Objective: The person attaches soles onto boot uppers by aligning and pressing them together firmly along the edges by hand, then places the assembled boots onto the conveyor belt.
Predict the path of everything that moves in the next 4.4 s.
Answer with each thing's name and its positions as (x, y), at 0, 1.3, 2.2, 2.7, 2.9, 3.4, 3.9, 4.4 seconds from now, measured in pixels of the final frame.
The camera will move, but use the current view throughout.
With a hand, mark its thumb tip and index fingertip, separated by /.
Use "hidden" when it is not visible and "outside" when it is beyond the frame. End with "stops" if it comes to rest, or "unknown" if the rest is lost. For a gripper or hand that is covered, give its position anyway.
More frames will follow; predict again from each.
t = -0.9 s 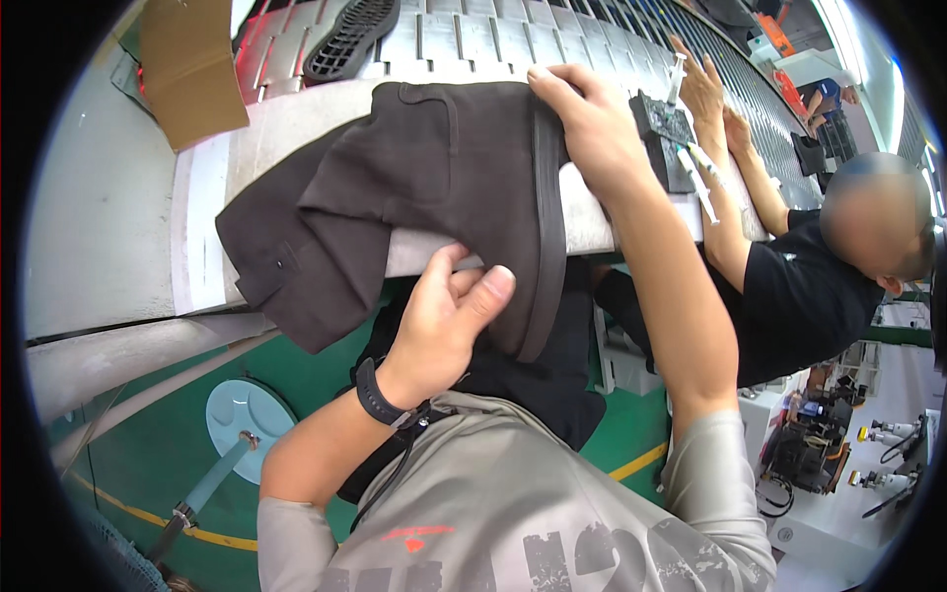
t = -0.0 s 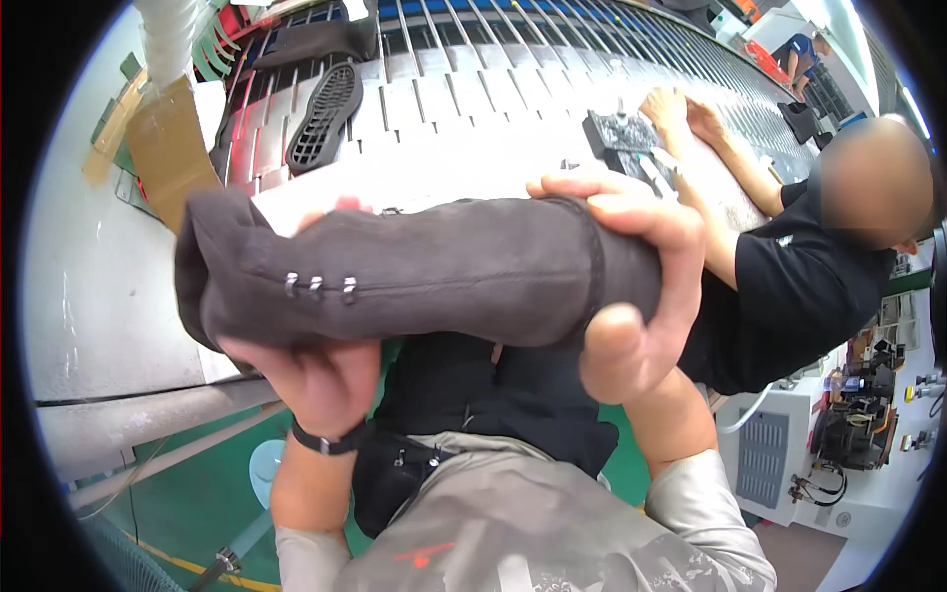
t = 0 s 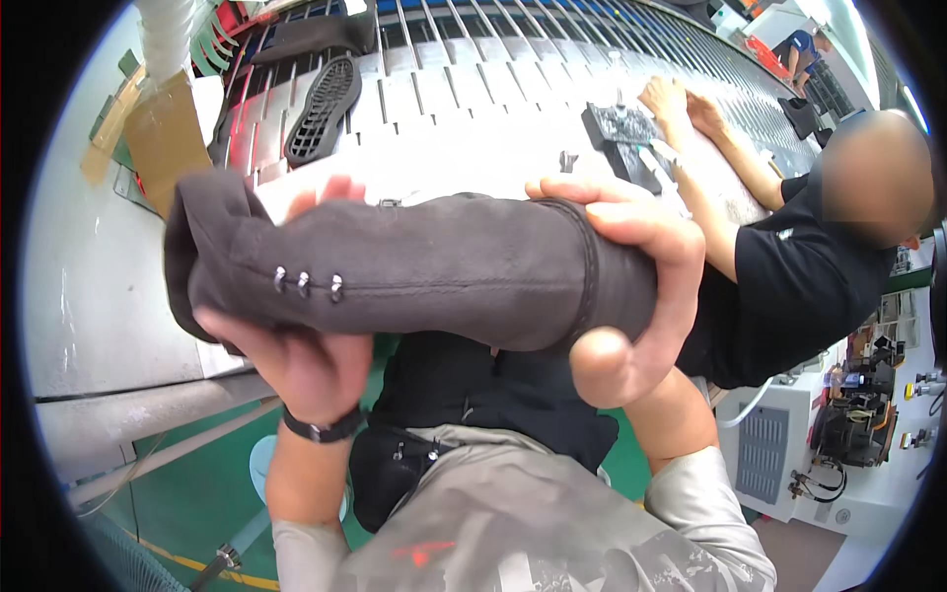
dark brown suede boot: (429, 269) (473, 354) (497, 382) (485, 349) (487, 351) (463, 296) (441, 228) (367, 20)
left hand: (190, 320)/(283, 184) (443, 299)/(439, 202) (365, 164)/(441, 210) (405, 197)/(438, 230) (404, 189)/(441, 220) (382, 172)/(374, 144) (308, 135)/(333, 132) (339, 147)/(336, 142)
right hand: (551, 365)/(598, 198) (418, 342)/(404, 294) (321, 177)/(290, 157) (503, 177)/(507, 110) (501, 398)/(525, 311) (430, 375)/(417, 309) (416, 312)/(428, 223) (309, 49)/(328, 53)

